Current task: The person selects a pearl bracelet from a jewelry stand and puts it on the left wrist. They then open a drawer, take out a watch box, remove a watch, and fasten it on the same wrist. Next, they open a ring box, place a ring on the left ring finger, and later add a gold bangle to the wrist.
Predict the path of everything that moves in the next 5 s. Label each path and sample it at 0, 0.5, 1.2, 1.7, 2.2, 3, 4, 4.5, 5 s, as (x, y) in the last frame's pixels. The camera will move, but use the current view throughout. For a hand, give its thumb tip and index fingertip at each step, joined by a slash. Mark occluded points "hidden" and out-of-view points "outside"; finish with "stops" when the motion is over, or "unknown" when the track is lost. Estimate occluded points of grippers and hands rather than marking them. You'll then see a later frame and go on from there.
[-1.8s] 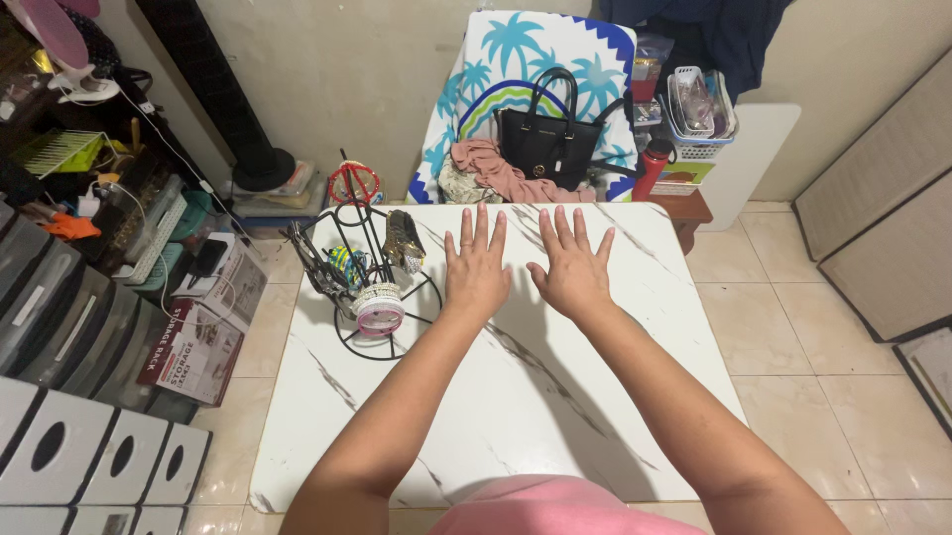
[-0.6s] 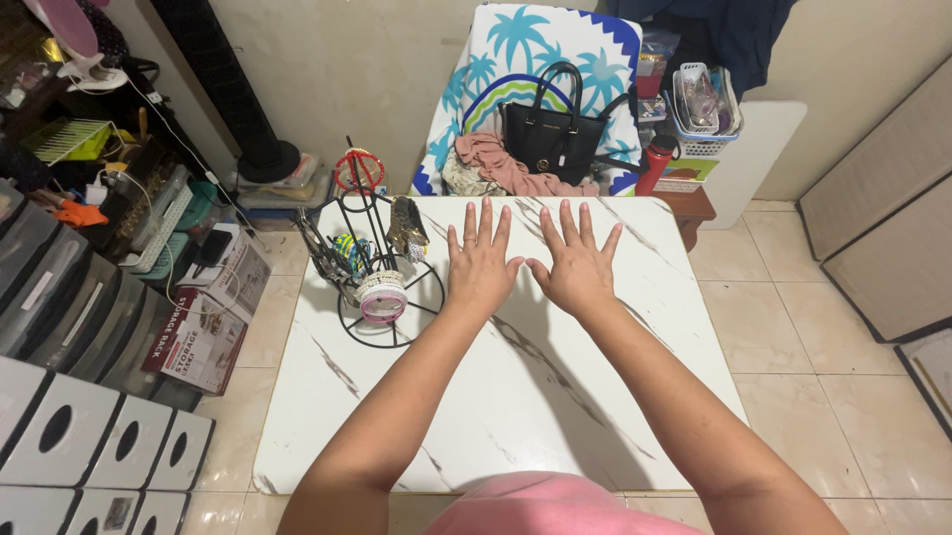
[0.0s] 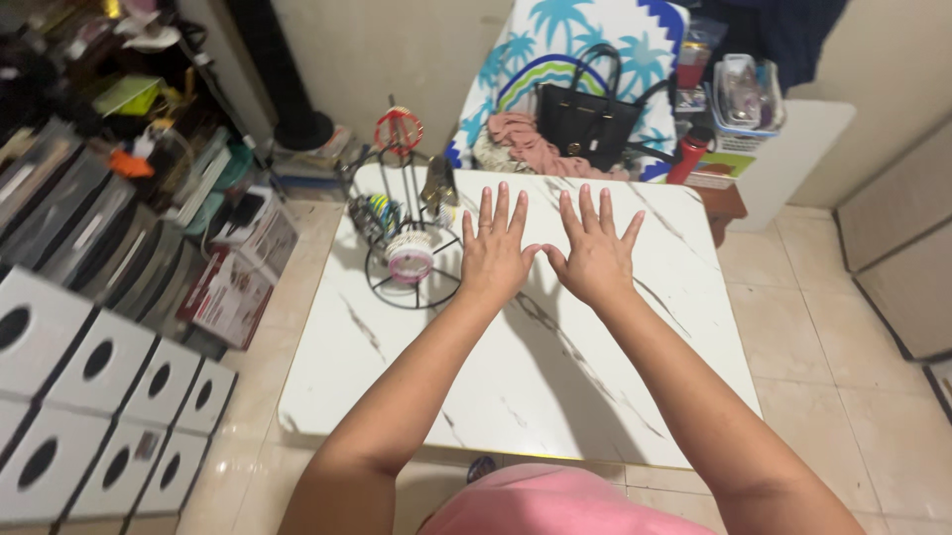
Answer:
bunch of pink and white bangles: (409, 257) (409, 257) (409, 257) (409, 257) (409, 257) (384, 237) (385, 238) (387, 241) (385, 233)
left hand: (539, 249)/(521, 194) (501, 320)/(477, 266) (353, 380)/(314, 335) (340, 336)/(315, 286) (375, 274)/(370, 248) (367, 240)/(365, 216) (378, 248)/(375, 216) (385, 248)/(377, 227) (380, 251)/(367, 223)
right hand: (545, 252)/(565, 193) (511, 321)/(521, 260) (354, 376)/(350, 317) (347, 336)/(352, 284) (422, 274)/(420, 246) (418, 226)/(417, 225) (412, 223)/(411, 227) (413, 226)/(413, 231) (420, 225)/(417, 226)

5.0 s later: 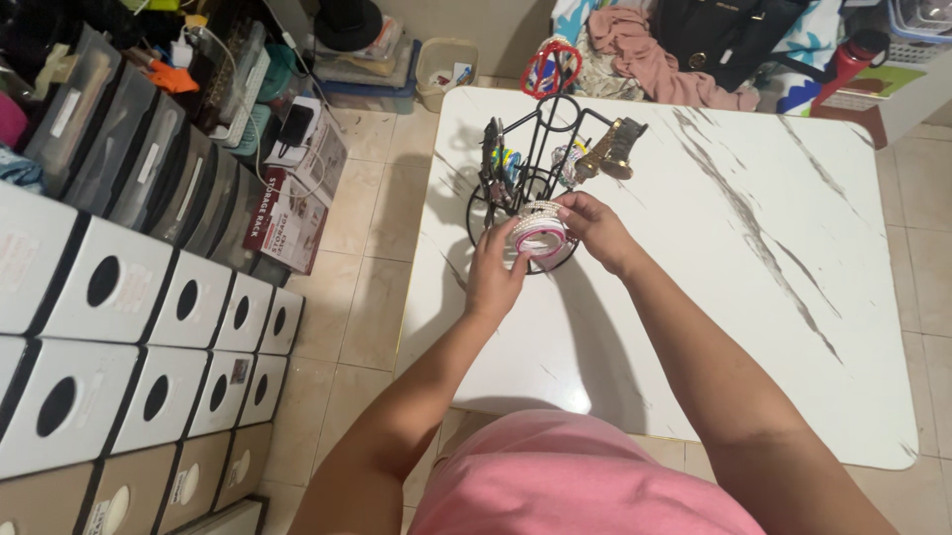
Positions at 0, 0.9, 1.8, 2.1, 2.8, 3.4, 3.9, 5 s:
pearl coil bracelet: (538, 210) (533, 215) (535, 219) (535, 221) (537, 220) (540, 261) (567, 317) (614, 249)
bunch of pink and white bangles: (538, 233) (536, 239) (537, 240) (537, 246) (537, 250) (503, 292) (538, 230) (522, 239)
left hand: (528, 253)/(513, 217) (540, 266)/(527, 261) (523, 247)/(519, 214) (523, 240)/(522, 216) (524, 249)/(522, 219) (486, 291)/(489, 265) (526, 232)/(524, 205) (596, 231)/(601, 202)
right hand: (562, 212)/(555, 211) (568, 258)/(562, 266) (552, 212)/(547, 214) (546, 213)/(552, 227) (553, 214)/(550, 219) (561, 244)/(557, 260) (574, 300)/(573, 313) (658, 241)/(639, 246)

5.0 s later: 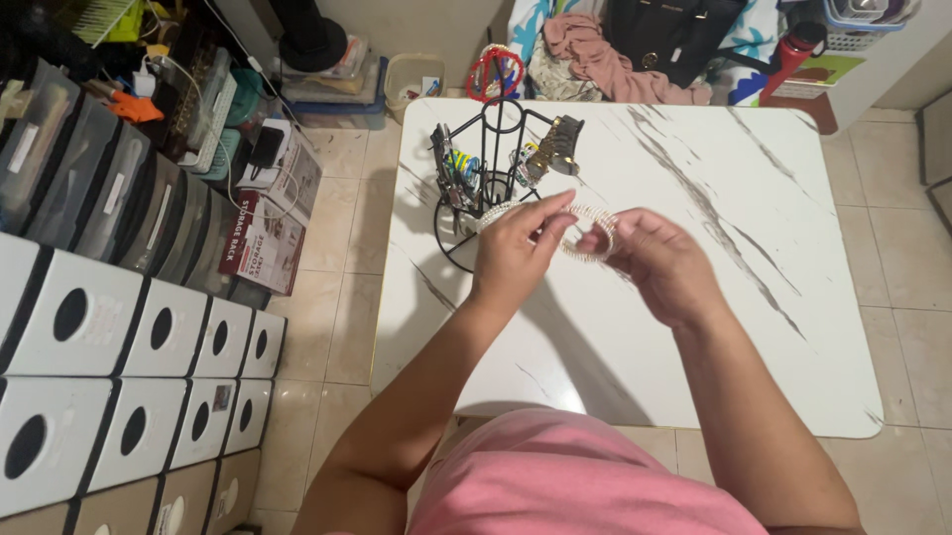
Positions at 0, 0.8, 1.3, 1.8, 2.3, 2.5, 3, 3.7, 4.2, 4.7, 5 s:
pearl coil bracelet: (586, 233) (616, 213) (600, 211) (622, 207) (628, 223) (631, 231) (614, 196) (600, 208) (558, 212) (550, 235) (552, 236)
left hand: (568, 218)/(571, 191) (588, 200)/(585, 196) (530, 165)/(545, 174) (572, 190)/(583, 189) (613, 220)/(613, 193) (615, 223)/(620, 206) (539, 166)/(555, 172) (566, 176)/(567, 163) (503, 171)/(535, 121) (592, 152)/(560, 51) (588, 108)/(526, 23)
right hand: (628, 224)/(611, 230) (672, 205)/(661, 204) (673, 205)/(662, 212) (684, 185)/(674, 192) (658, 190)/(653, 193) (642, 197)/(639, 203) (704, 180)/(690, 184) (631, 205)/(634, 194) (616, 213)/(624, 211) (603, 238)/(613, 213) (594, 254)/(586, 234)

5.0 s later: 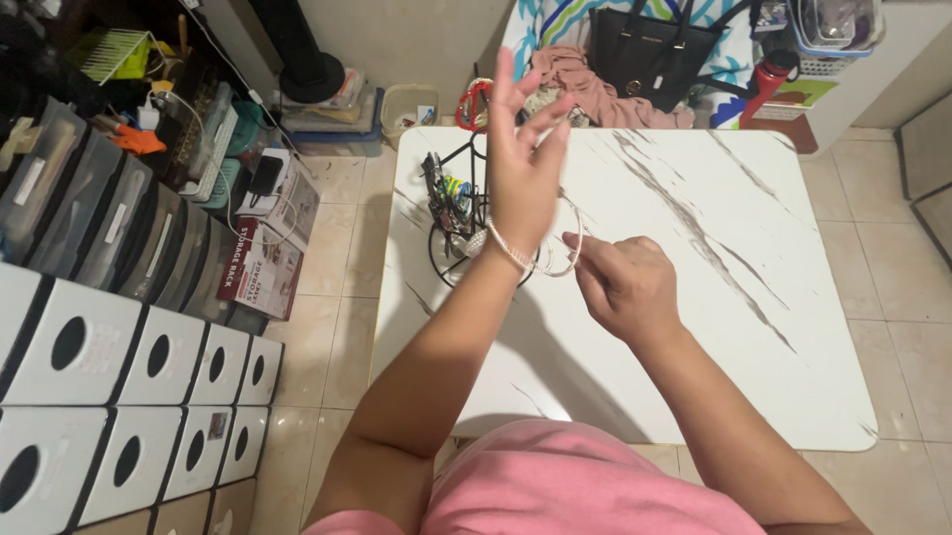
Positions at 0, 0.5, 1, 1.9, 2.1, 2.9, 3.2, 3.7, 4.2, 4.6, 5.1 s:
pearl coil bracelet: (538, 244) (573, 230) (547, 235) (562, 221) (573, 228) (566, 239) (545, 218) (526, 221) (465, 256) (419, 283) outside
left hand: (565, 123)/(506, 49) (591, 167)/(576, 141) (565, 168)/(637, 155) (599, 152)/(607, 136) (616, 207)/(624, 185) (619, 239)/(624, 220) (595, 172)/(600, 175) (583, 143)/(597, 123) (601, 212)/(603, 195) (487, 195)/(480, 178) (21, 496)/(13, 491)
right hand: (580, 261)/(571, 241) (649, 215)/(655, 219) (638, 217)/(618, 198) (658, 218)/(650, 211) (654, 210)/(648, 209) (566, 165)/(592, 180) (598, 168)/(610, 170) (557, 236)/(568, 228) (511, 289)/(495, 245) (454, 383)/(413, 325) (178, 484)/(150, 477)

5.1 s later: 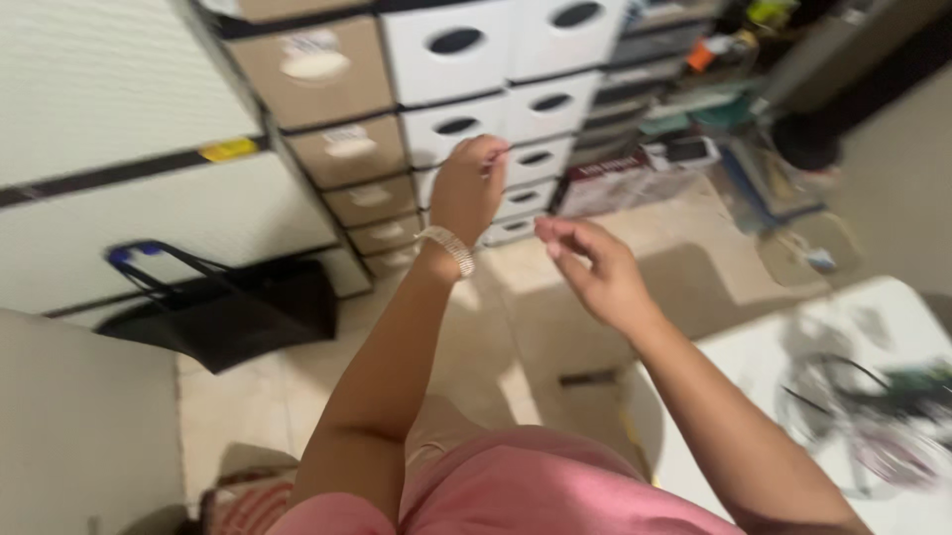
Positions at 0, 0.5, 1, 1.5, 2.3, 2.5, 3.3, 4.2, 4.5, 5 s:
pearl coil bracelet: (446, 248) (281, 228) (229, 207) (251, 210) (292, 250) (323, 290) (371, 326) (372, 343) (377, 347) (362, 340)
tan plastic drawer: (314, 71) (314, 71) (357, 110) (409, 227) (442, 267) (451, 255) (464, 301) (455, 315) (461, 316) (445, 310)
cream watch box base: hidden hidden hidden hidden (278, 57) (278, 57) (322, 69) (309, 88) (306, 94) (304, 66)
cream watch box lid: hidden hidden hidden hidden (304, 51) (304, 51) (349, 59) (342, 81) (342, 77) (356, 67)
left hand: (503, 155)/(503, 149) (325, 144)/(326, 137) (274, 103)/(274, 98) (285, 106)/(284, 95) (338, 163)/(320, 141) (409, 270)/(403, 241) (420, 311)/(429, 307) (416, 327)/(433, 324) (427, 324)/(433, 321) (410, 326)/(422, 319)
right hand: (550, 248)/(542, 225) (392, 124)/(388, 122) (417, 123)/(400, 124) (460, 239)/(446, 244) (466, 267)/(453, 284) (460, 262)/(458, 291) (326, 98)/(373, 62) (347, 128)/(403, 62) (356, 113)/(421, 64) (396, 69)/(398, 76)

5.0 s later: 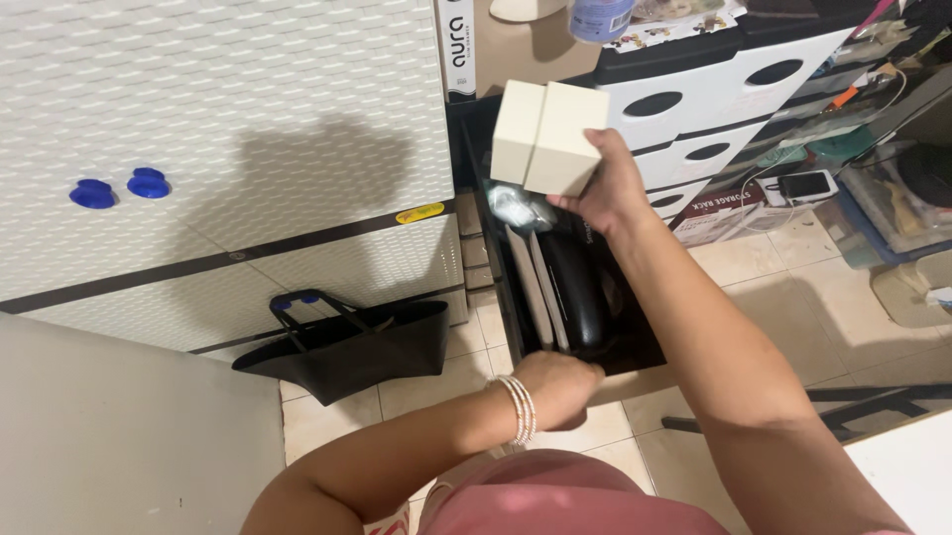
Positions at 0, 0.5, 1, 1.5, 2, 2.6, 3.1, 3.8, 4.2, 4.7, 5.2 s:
pearl coil bracelet: (518, 409) (499, 306) (469, 230) (475, 189) (674, 324) (864, 521) (876, 467) (911, 456) (933, 473) outside (925, 455)
tan plastic drawer: (610, 386) (589, 285) (549, 190) (531, 139) (547, 143) hidden hidden hidden hidden hidden hidden
cream watch box base: (516, 134) (613, 124) (695, 155) (705, 177) (846, 314) outside outside outside outside outside outside
cream watch box lid: (571, 138) (689, 139) (779, 177) (787, 203) (936, 367) outside outside outside outside outside outside
left hand: (572, 401)/(581, 392) (560, 303)/(566, 281) (527, 195)/(534, 155) (527, 135)/(545, 96) (837, 325)/(820, 276) outside outside outside outside outside outside
right hand: (590, 133)/(573, 133) (716, 142)/(666, 125) (796, 186)/(737, 159) (799, 217)/(748, 193) (889, 391)/(864, 365) outside outside outside outside outside outside

